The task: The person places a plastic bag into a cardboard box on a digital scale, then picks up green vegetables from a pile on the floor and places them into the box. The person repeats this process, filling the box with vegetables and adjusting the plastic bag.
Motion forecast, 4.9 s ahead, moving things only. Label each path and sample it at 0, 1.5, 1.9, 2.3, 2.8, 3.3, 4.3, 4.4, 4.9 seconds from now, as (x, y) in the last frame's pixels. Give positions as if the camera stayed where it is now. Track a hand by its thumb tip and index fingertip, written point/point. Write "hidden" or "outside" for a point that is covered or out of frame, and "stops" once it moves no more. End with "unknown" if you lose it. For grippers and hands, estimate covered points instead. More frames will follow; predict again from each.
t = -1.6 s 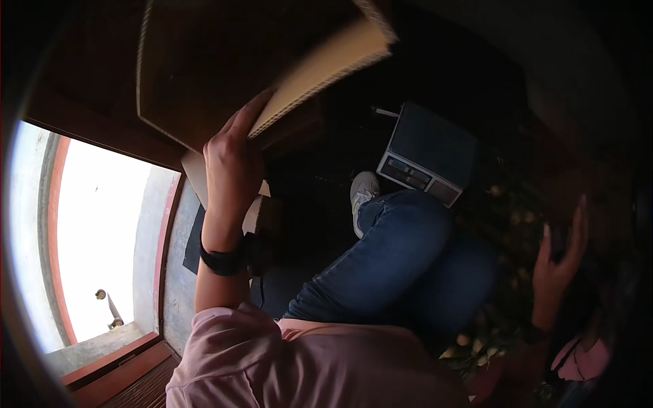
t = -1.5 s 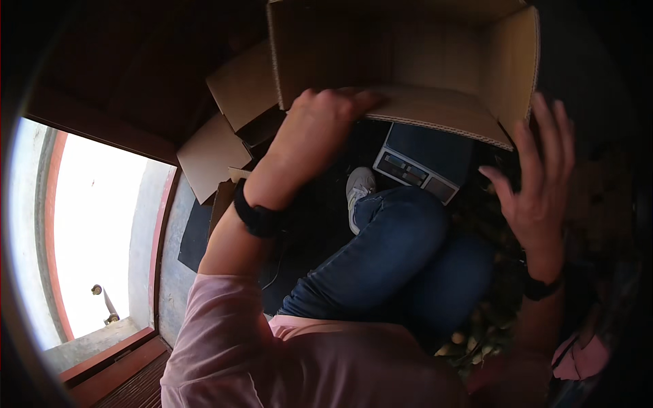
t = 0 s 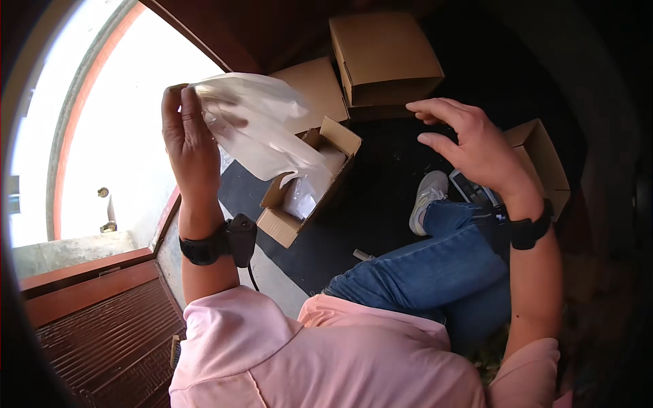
clear plastic bag: (260, 122) (519, 143) (562, 171) (568, 178) (600, 198) (594, 147) (521, 178) (517, 181) (546, 176)
left hand: (194, 93)/(210, 91) (544, 148)/(542, 156) (532, 137)/(543, 145) (527, 141)/(524, 133) (572, 161)/(577, 135) (558, 65)/(562, 63) (518, 160)/(513, 159) (521, 161)/(515, 158) (523, 125)/(524, 125)
right hand: (429, 138)/(419, 110) (541, 160)/(549, 161) (591, 184)/(589, 194) (621, 186)/(617, 196) unknown

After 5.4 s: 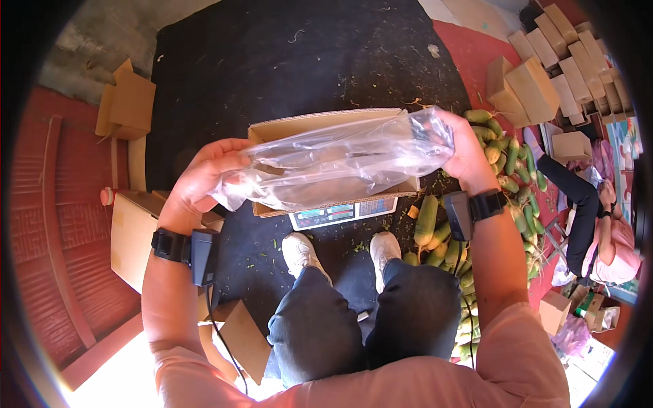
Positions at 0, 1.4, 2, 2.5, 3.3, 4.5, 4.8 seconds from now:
clear plastic bag: (335, 160) (329, 171) (336, 176) (301, 163) (330, 168) (334, 145) (334, 159)
left hand: (245, 148)/(253, 145) (229, 196)/(236, 182) (189, 240)/(193, 176) (155, 189)/(156, 185) (201, 192)/(195, 167) (242, 129)/(250, 128) (229, 171)/(239, 168)
right hand: (435, 111)/(428, 116) (440, 151)/(426, 146) (467, 142)/(450, 133) (465, 158)/(465, 142) (453, 157)/(454, 145) (408, 107)/(407, 122) (431, 136)/(425, 142)

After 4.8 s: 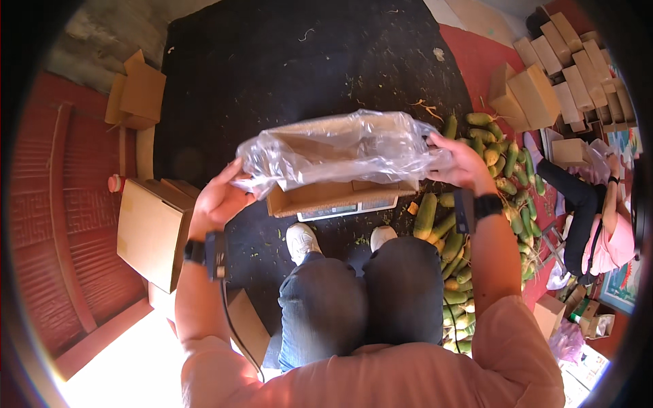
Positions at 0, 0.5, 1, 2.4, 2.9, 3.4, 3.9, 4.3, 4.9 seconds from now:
open cardboard box: (340, 166) (338, 175) (332, 157) (330, 160) (331, 164) (337, 169) (368, 163) (362, 155) (362, 155)
clear plastic bag: (342, 153) (338, 171) (333, 155) (338, 168) (330, 168) (334, 168) (367, 158) stops
green radish: (449, 199) (449, 199) (449, 199) (449, 199) (449, 199) (449, 199) (449, 199) (460, 197) (502, 223)
left hand: (244, 158)/(253, 157) (250, 197)/(254, 190) (241, 145)/(255, 141) (264, 165)/(270, 158) (250, 167)/(255, 155) (262, 172)/(261, 160) (265, 178)/(267, 164) (178, 201)/(183, 182) (512, 200)/(498, 181)
right hand: (434, 135)/(427, 140) (419, 169)/(412, 163) (404, 116)/(399, 94) (310, 180)/(308, 168) (315, 186)/(311, 171) (329, 175)/(322, 168) (470, 210)/(477, 188) (451, 202)/(449, 193) (478, 215)/(493, 187)

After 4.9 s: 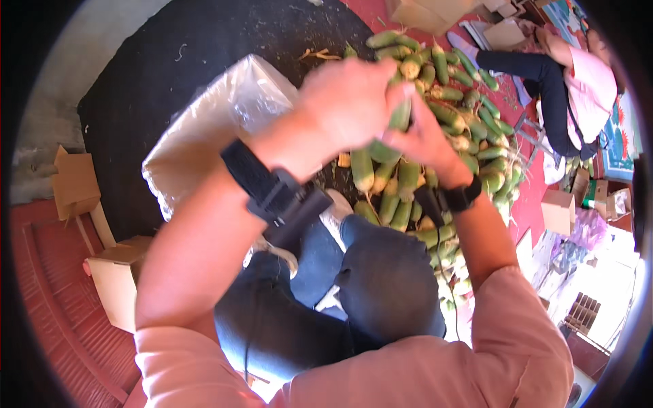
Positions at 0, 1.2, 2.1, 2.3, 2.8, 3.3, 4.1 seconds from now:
open cardboard box: (219, 133) (219, 133) (234, 153) (228, 162) (230, 151) stops
green radish: (393, 128) (74, 82) (253, 174) (240, 174) (239, 168) stops
left hand: (405, 93)/(377, 81) (168, 203)/(132, 195) (182, 198)/(149, 167) (176, 195)/(148, 167) (166, 200)/(142, 182) (118, 218)/(98, 205) (169, 149)/(157, 119)

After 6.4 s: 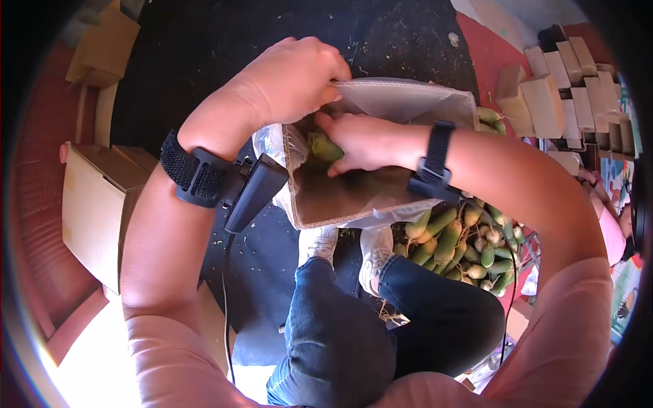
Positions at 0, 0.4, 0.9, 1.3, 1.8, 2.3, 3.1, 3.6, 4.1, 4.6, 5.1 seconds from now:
open cardboard box: (372, 153) (369, 152) (329, 138) (302, 105) (286, 103) (366, 125) (366, 125) (363, 147) (349, 160) (369, 143) (372, 125)
green radish: (324, 148) (321, 134) (332, 121) stops
green radish: (469, 289) (469, 289) (469, 289) (469, 289) (467, 293) (508, 249) (605, 121) (334, 144) (310, 139) (336, 118) (336, 118)
left hand: (326, 86)/(331, 79) (322, 83)/(331, 74) (297, 74)/(296, 61) (257, 40)/(264, 34) (239, 35)/(240, 29) (502, 239)/(511, 205) (411, 256)/(434, 240) (325, 227)/(340, 202) (323, 226)/(338, 198) (320, 186)/(336, 174) (323, 186)/(348, 151)
right hand: (332, 167)/(315, 114) (359, 133)/(337, 117) (446, 137)/(428, 123) (481, 317)/(483, 314) (469, 287)/(462, 289) (486, 254)/(507, 240) (610, 151)/(604, 103) (360, 157)/(334, 121) (326, 128)/(318, 125) (428, 123)/(420, 113) (447, 249)/(437, 238)

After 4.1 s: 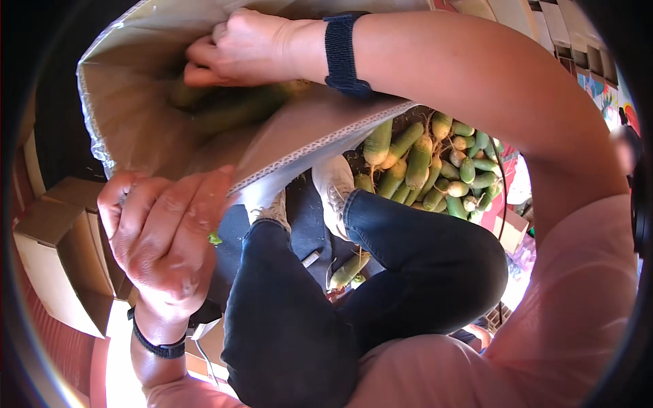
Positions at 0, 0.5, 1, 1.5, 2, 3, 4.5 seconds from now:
open cardboard box: (245, 102) (270, 67) (263, 42) (263, 42) (263, 42) (263, 42) (255, 59)
green radish: (199, 92) (228, 52) stops
green radish: (419, 161) (419, 161) (417, 163) (394, 118) (468, 158) hidden (271, 92)
left hand: (218, 218)/(219, 175) (192, 164)/(200, 142) (166, 183)/(162, 115) (410, 167)/(429, 155) (481, 127)/(459, 116) (418, 201)/(475, 151) (189, 178)/(203, 173)
right hand: (215, 69)/(205, 69) (350, 13)/(333, 2) (420, 170)/(406, 160) (386, 143)/(416, 112) (435, 176)/(470, 124) unknown

